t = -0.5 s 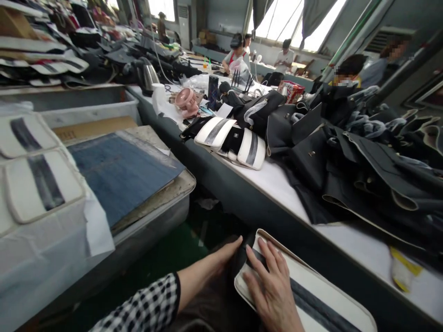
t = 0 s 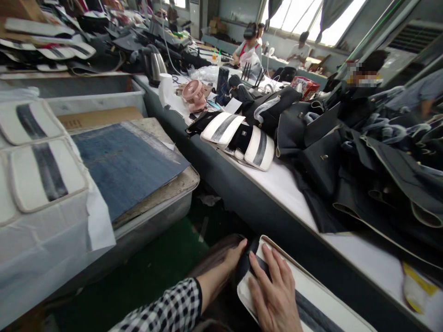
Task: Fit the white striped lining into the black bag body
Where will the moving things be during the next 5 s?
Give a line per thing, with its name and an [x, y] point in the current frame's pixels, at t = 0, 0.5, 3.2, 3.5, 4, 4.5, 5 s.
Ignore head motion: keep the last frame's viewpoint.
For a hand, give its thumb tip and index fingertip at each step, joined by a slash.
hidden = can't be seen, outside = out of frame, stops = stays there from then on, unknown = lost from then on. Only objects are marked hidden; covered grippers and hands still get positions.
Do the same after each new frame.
black bag with white striped lining: [299, 299] [302, 300] [330, 323] [321, 313] [308, 302] [305, 301] [303, 302]

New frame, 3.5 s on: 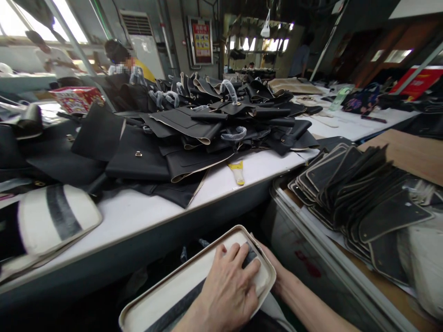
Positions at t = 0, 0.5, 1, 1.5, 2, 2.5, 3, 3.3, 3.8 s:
black bag with white striped lining: [197, 291] [192, 294] [192, 296] [189, 302] [188, 302] [193, 299] [193, 303] [197, 300] [203, 294]
left hand: [258, 289]/[261, 270] [255, 289]/[260, 267] [253, 288]/[255, 272] [253, 291]/[255, 274] [253, 283]/[257, 251] [254, 288]/[253, 259] [201, 303]/[215, 293] [171, 304]/[185, 294] [205, 287]/[206, 274]
right hand: [255, 233]/[243, 246] [258, 254]/[255, 244] [258, 252]/[255, 243] [257, 256]/[251, 246] [253, 266]/[248, 248] [250, 250]/[257, 251] [245, 257]/[256, 249] [244, 258]/[255, 249] [241, 246]/[240, 229]

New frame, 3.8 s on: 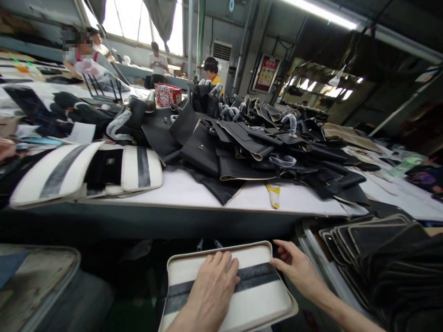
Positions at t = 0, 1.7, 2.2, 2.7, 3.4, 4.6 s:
black bag with white striped lining: [228, 284] hidden [252, 267] [246, 267] [235, 280] [196, 304]

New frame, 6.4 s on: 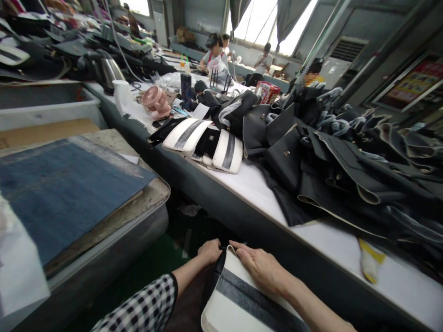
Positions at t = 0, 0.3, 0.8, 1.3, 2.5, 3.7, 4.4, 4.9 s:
black bag with white striped lining: [253, 300] [274, 317] [286, 318] [285, 321] [289, 328] outside outside outside
right hand: [239, 250]/[230, 243] [263, 268]/[252, 253] [323, 303]/[302, 286] [291, 285]/[276, 269] unknown

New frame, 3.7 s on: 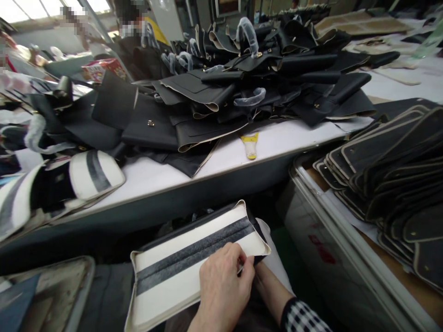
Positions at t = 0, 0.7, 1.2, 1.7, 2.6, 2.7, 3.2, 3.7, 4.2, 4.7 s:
black bag with white striped lining: [195, 258] [195, 261] [190, 264] [190, 262] [185, 265] [186, 264] [179, 267] [180, 265] [179, 270] [182, 262]
left hand: [244, 257]/[243, 265] [245, 257]/[244, 261] [242, 258]/[242, 262] [210, 294]/[213, 296] [169, 312]/[172, 319] [170, 308]/[171, 317] [144, 328]/[145, 331] [147, 315]/[148, 327] outside [132, 325]/[128, 331]

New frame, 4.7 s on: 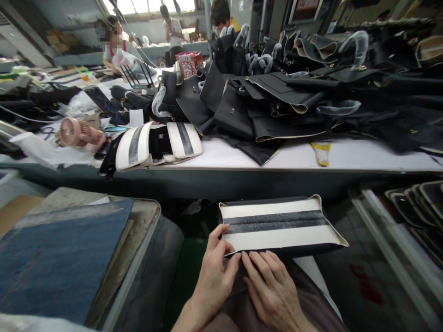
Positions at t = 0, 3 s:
black bag with white striped lining: [277, 225] [307, 233]
left hand: [233, 253]/[233, 256] [381, 246]/[357, 247]

